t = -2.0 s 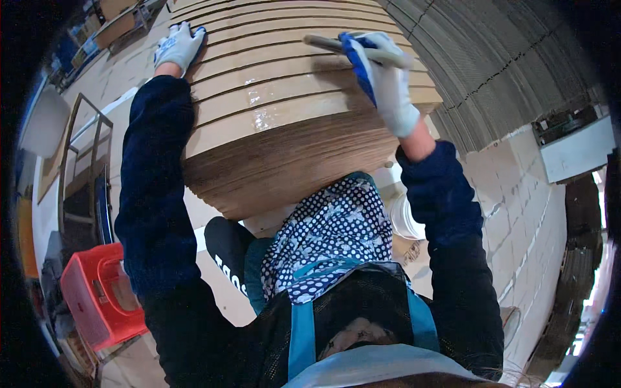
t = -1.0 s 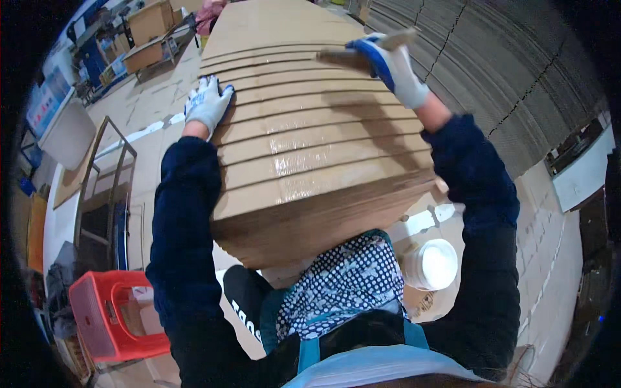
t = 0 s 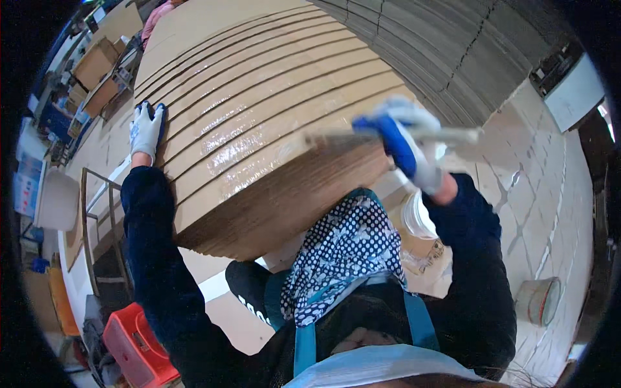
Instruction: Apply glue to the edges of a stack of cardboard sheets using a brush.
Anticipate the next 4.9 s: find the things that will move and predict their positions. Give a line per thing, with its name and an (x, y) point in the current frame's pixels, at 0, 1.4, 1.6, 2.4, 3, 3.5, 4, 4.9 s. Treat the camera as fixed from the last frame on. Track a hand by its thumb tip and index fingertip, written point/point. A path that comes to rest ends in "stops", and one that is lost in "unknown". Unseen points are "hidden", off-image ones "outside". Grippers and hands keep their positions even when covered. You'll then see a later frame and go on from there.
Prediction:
wide wooden glue brush: (367, 139) (399, 235) (399, 234) stops
left hand: (160, 107)/(145, 101) (162, 226)/(149, 200) (165, 231)/(155, 207) (162, 212)/(165, 219) (149, 210)/(151, 206) (142, 202)/(146, 210) (164, 221)/(156, 232) (154, 203)/(155, 216)
right hand: (379, 122)/(366, 117) (397, 234)/(393, 230) (408, 203)/(401, 202) (393, 75)/(408, 81) (394, 71)/(394, 72) (394, 61)/(395, 71) (390, 79)/(408, 88) (385, 69)/(392, 77)

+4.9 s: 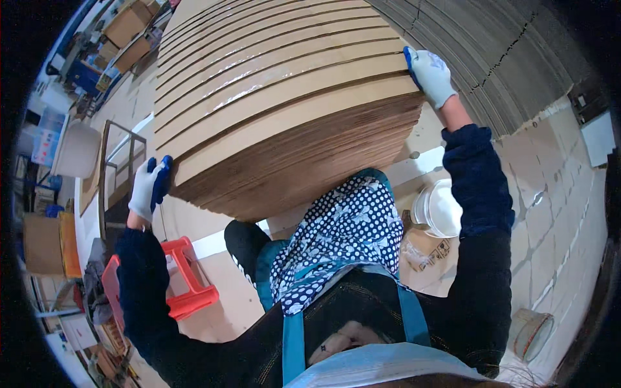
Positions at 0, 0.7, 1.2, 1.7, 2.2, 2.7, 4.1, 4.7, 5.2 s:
fanned bunch of brown cardboard sheets: (267, 41) (259, 28) (267, 43) (257, 53) (261, 45) (256, 40) (268, 29) (265, 47) (264, 53)
left hand: (162, 158)/(161, 169) (140, 167)/(146, 176) (159, 163)/(164, 164) (138, 141)/(147, 131) (166, 132)/(171, 134) (159, 115)/(165, 115) (140, 164)/(150, 172) (163, 163)/(164, 168) (174, 175)/(175, 188)
right hand: (410, 50)/(417, 61) (425, 51)/(434, 60) (407, 56)/(416, 62) (414, 28)/(414, 41) (389, 37)/(400, 53) (389, 27)/(394, 33) (425, 51)/(430, 68) (407, 54)/(413, 65) (419, 75)/(422, 72)

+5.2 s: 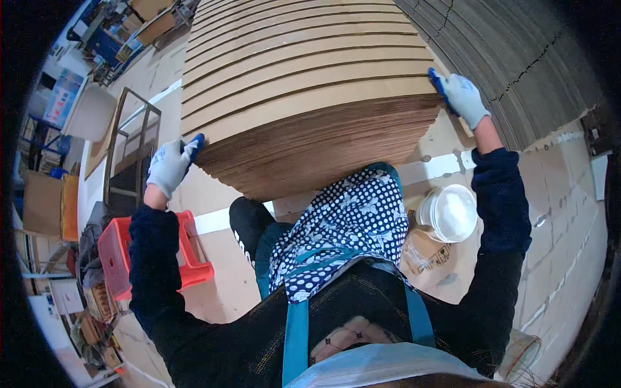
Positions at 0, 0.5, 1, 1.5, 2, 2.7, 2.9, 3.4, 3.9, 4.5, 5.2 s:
fanned bunch of brown cardboard sheets: (298, 34) (306, 21) (301, 27) (293, 32) (289, 28) (292, 23) (288, 23) (287, 29) (290, 31) (293, 28) (302, 28)
left hand: (190, 139)/(189, 153) (165, 133)/(176, 130) (182, 131)/(183, 132) (191, 102)/(197, 97) (186, 108)/(190, 110) (183, 79)/(186, 78) (194, 79)/(194, 87) (186, 89)/(189, 92) (192, 92)/(195, 100) (193, 140)/(190, 156) (183, 131)/(187, 132)
right hand: (441, 77)/(444, 75) (455, 58)/(444, 66) (433, 60)/(438, 71) (409, 46)/(421, 55) (414, 46)/(424, 57) (412, 22)/(418, 33) (402, 28)/(407, 37) (401, 29)/(410, 41) (409, 34)/(419, 47) (433, 85)/(438, 78) (433, 65)/(438, 70)

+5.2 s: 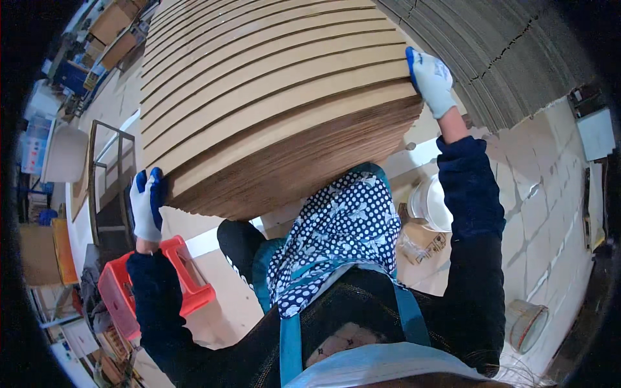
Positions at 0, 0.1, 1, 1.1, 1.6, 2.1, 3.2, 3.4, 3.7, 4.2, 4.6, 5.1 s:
fanned bunch of brown cardboard sheets: (257, 34) (256, 32) (254, 31) (254, 21) (255, 37) (249, 46) (253, 39) (254, 35) (258, 33) (260, 25) (258, 36) (258, 43)
left hand: (151, 173)/(155, 173) (153, 169)/(158, 170) (157, 179)/(156, 190) (136, 175)/(148, 180) (152, 173)/(156, 172) (121, 148)/(124, 144) (150, 149)/(155, 146) (151, 147)/(154, 143) (147, 163)/(154, 166) (135, 177)/(149, 180) (153, 179)/(155, 175) (148, 179)/(153, 188)
right hand: (411, 54)/(416, 59) (404, 50)/(411, 60) (413, 63)/(426, 69) (426, 46)/(427, 60) (408, 57)/(413, 62) (432, 31)/(427, 40) (399, 45)/(401, 54) (399, 47)/(402, 52) (407, 52)/(402, 58) (431, 51)/(424, 57) (415, 62)/(420, 63) (429, 60)/(426, 58)

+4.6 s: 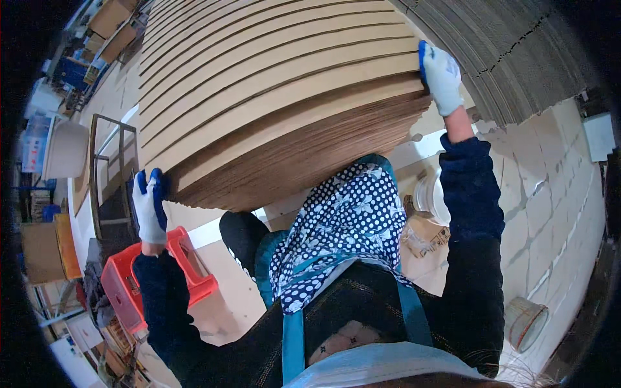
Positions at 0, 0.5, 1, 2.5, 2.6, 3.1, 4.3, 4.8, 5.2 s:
wide wooden glue brush: (408, 206) (408, 206) (408, 206) (408, 206) (408, 206) (408, 206) (408, 206) (398, 205) (412, 222)
fanned bunch of brown cardboard sheets: (257, 24) (258, 31) (254, 19) (246, 30) (245, 29) (254, 17) (263, 15) stops
left hand: (151, 175)/(153, 170) (146, 174)/(152, 183) (146, 175)/(153, 187) (144, 126)/(152, 127) (139, 127)/(148, 129) (162, 116)/(162, 123) (154, 103)/(153, 107) (147, 94)/(141, 110) (157, 111)/(156, 95)
right hand: (423, 52)/(428, 53) (438, 50)/(435, 48) (428, 61)/(435, 57) (393, 20)/(401, 36) (394, 17)/(400, 34) (388, 24)/(396, 28) (403, 233)/(409, 227) (407, 203)/(407, 205) (426, 225)/(421, 219)

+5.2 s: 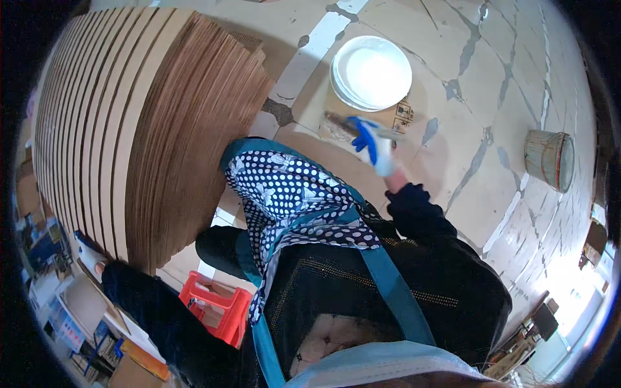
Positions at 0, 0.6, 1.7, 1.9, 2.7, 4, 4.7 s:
wide wooden glue brush: (351, 126) (373, 70) (410, 70) (394, 68) (313, 8) (46, 155) (35, 154)
left hand: (88, 231)/(80, 221) (83, 232)/(72, 220) (76, 225)/(85, 234) (75, 233)/(82, 226) (61, 203)/(69, 208) (60, 206)/(70, 212) (63, 207)/(72, 215)
right hand: (365, 122)/(357, 118) (369, 70)/(370, 71) (435, 80)/(424, 75) (411, 71)/(403, 65) (340, 46)/(330, 26) (36, 151)/(37, 130) unknown

